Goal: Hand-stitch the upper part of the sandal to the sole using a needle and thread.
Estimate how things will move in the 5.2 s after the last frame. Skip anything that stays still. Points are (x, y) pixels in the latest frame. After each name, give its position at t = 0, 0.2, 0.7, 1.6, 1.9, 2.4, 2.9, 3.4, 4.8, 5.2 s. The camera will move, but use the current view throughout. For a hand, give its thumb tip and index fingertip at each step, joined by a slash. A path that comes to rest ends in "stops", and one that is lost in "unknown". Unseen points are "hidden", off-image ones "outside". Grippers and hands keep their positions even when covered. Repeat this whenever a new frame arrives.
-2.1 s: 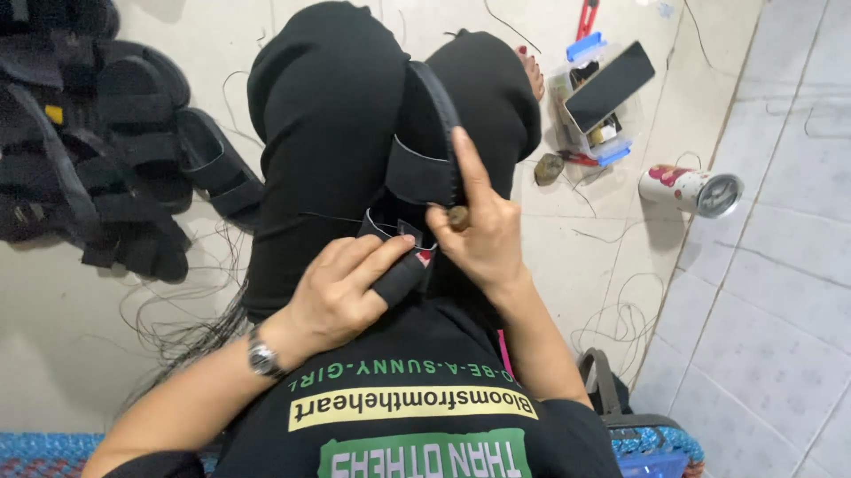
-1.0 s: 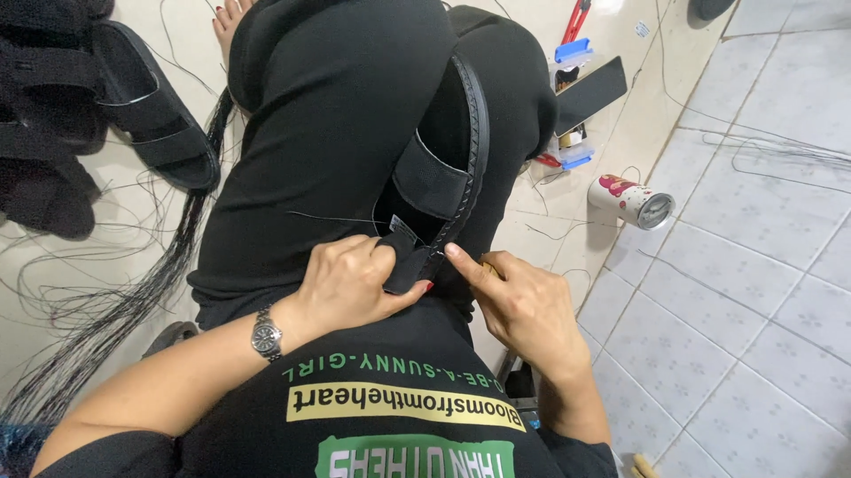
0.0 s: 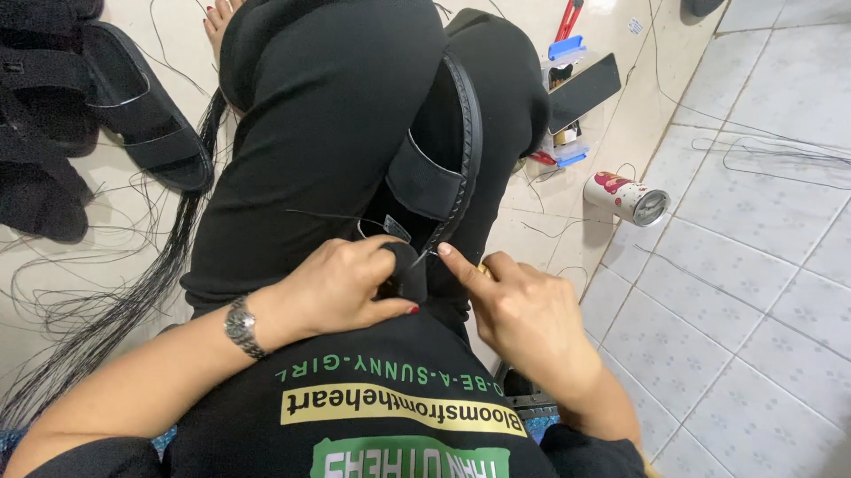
black two-strap sandal: (431, 179) (439, 182) (451, 181) (440, 178) (451, 183) (465, 183) (465, 180) (446, 183) (427, 196) (427, 194)
wooden-handled stitching awl: (481, 270) (482, 275) (469, 259) (479, 264) (474, 262) (483, 271) (471, 264) (458, 265) (514, 306) (506, 277)
black stitching thread: (346, 218) (346, 218) (346, 218) (346, 218) (346, 218) (346, 218) (346, 218) (355, 233) (468, 260) (461, 267)
left hand: (413, 310)/(379, 280) (431, 292)/(399, 281) (422, 278)/(410, 286) (414, 270)/(407, 288) (424, 281)/(419, 294) (423, 284)/(420, 295) (425, 281)/(418, 291) (402, 300)/(375, 301) (392, 245)/(362, 248) (384, 238)/(396, 224)
right hand: (481, 289)/(443, 251) (485, 304)/(452, 247) (473, 277)/(444, 251) (483, 296)/(452, 248) (478, 275)/(452, 254) (483, 287)/(452, 257) (474, 276)/(448, 255) (458, 280)/(441, 257) (543, 346)/(506, 297) (470, 298)/(475, 293)

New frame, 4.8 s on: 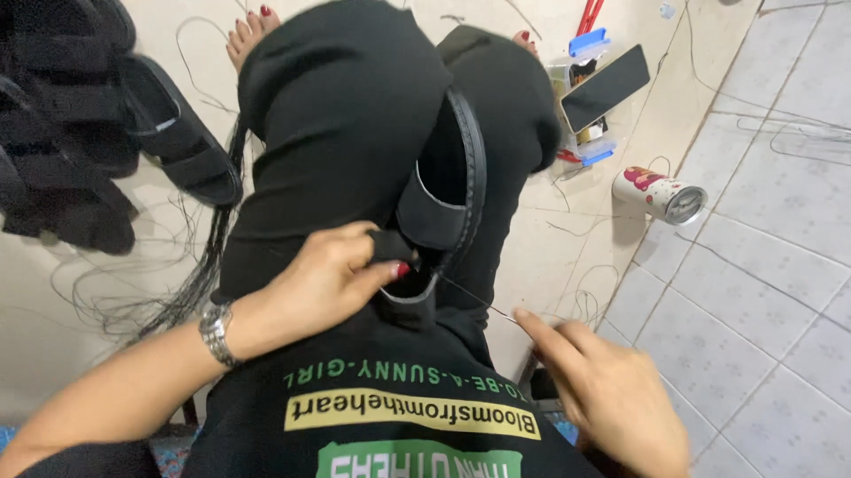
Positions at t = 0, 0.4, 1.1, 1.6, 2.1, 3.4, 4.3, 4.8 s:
black two-strap sandal: (436, 212) (435, 212) (411, 204) (411, 204) (411, 204) (431, 194) (398, 204) (417, 224)
wooden-handled stitching awl: (523, 328) (513, 300) (804, 363) (476, 299) (490, 278) (458, 256) (418, 253) (434, 277)
black stitching thread: (465, 292) (458, 294) (524, 295) (392, 262) (431, 267) (340, 247) hidden hidden
left hand: (395, 270)/(365, 275) (385, 267)/(396, 253) (201, 192)/(189, 183) (341, 284)/(303, 275) (362, 294)/(292, 288) (364, 311)/(375, 290) (362, 280)/(348, 272) (359, 280)/(359, 261)
right hand: (553, 370)/(514, 319) (476, 321)/(482, 314) (814, 321)/(814, 332) (462, 290)/(469, 282) (456, 266)/(463, 280) (444, 237)/(490, 177) (410, 238)/(449, 176) (418, 256)/(462, 203)

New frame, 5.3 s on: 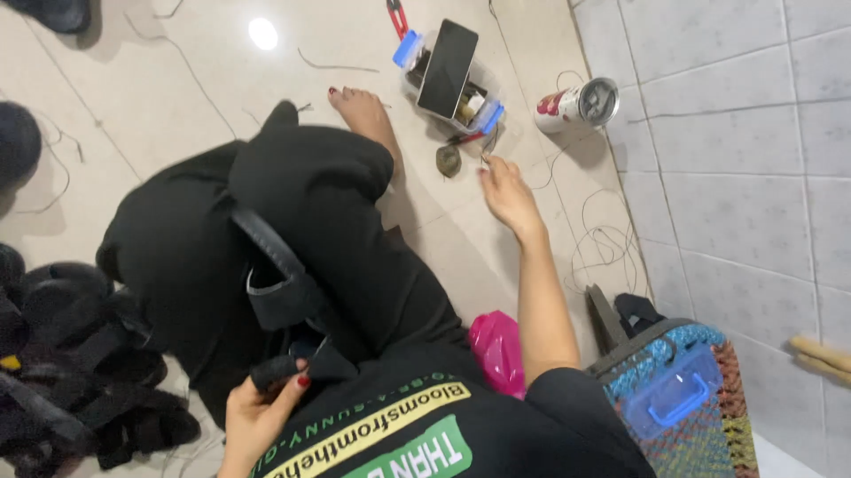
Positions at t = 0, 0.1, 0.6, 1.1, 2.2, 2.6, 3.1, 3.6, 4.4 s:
black two-strap sandal: (285, 299) (285, 299) (285, 299) (285, 299) (347, 271) (344, 270) (345, 273) (330, 282) (324, 273)
wooden-handled stitching awl: (487, 163) (485, 183) (474, 181) (391, 327) (379, 320) (364, 328) (367, 328) (346, 342) (356, 326)
left hand: (302, 381)/(299, 367) (302, 395)/(299, 379) (245, 413)/(255, 390) (240, 364)/(219, 389) (379, 367)/(364, 365) (379, 370)/(364, 363) (379, 372)/(367, 364) (360, 382)/(347, 380) (313, 345)/(284, 355)
right hand: (477, 181)/(474, 164) (489, 190)/(484, 188) (471, 196)/(466, 179) (396, 340)/(356, 329) (395, 328)/(363, 322) (372, 336)/(342, 330) (382, 337)/(352, 332) (355, 350)/(329, 341) (363, 336)/(356, 319)

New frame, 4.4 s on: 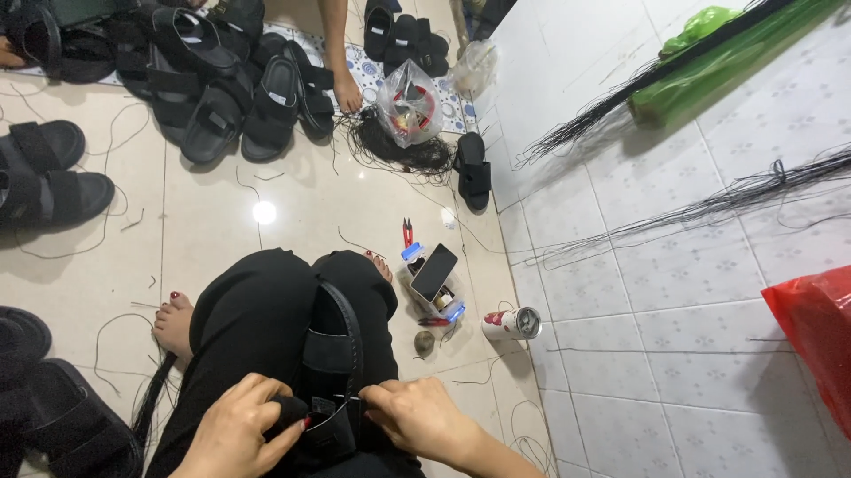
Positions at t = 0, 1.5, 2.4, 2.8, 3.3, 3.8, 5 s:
black two-strap sandal: (332, 358) (327, 362) (323, 379) (326, 381) (328, 374) (327, 380) (323, 386)
wooden-handled stitching awl: (364, 401) (361, 407) (357, 411) (413, 415) (403, 407) (418, 404) hidden
black stitching thread: hidden hidden (330, 416) (375, 411) (360, 412) (370, 413) (362, 432)
left hand: (305, 424)/(267, 432) (313, 449)/(317, 438) (301, 438)/(298, 431) (324, 430)/(323, 412) (337, 411)/(320, 413) (296, 430)/(305, 421) (114, 419)/(151, 403)
right hand: (369, 412)/(366, 395) (366, 415)/(373, 410) (362, 418)/(357, 412) (428, 427)/(403, 402) (370, 429)/(373, 427) (389, 420)/(416, 424) (652, 380)/(650, 390)

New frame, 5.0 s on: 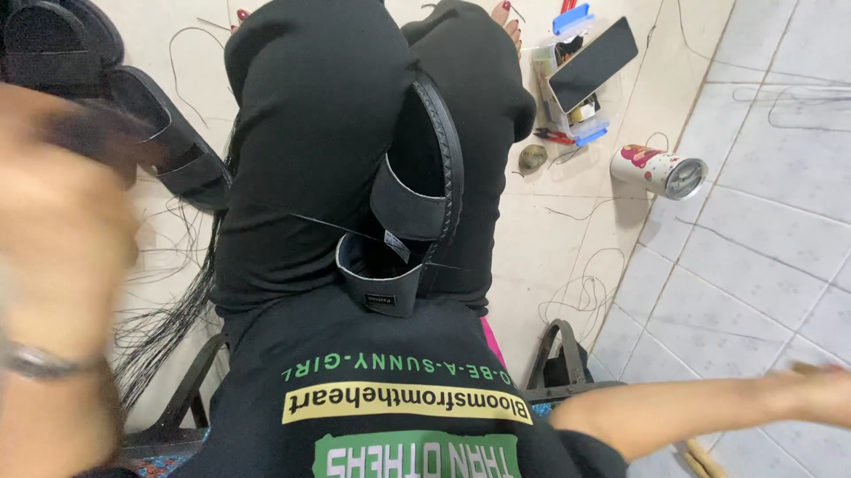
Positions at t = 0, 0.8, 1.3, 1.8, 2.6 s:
black two-strap sandal: (412, 204) (416, 195) (419, 177) (419, 177) (422, 194)
wooden-handled stitching awl: hidden (475, 264) (481, 257) (487, 249) (456, 235)
black stitching thread: (445, 267) (431, 253) (405, 240) (389, 232) (420, 224)
left hand: (167, 183)/(213, 168) (394, 223)/(359, 245) (374, 248)/(392, 246) (29, 109)/(31, 123) (460, 163)/(410, 149)
right hand: (849, 335)/(836, 347) (438, 250)/(445, 267) (473, 395)/(434, 377) (488, 257)/(452, 232) (466, 253)/(446, 225)

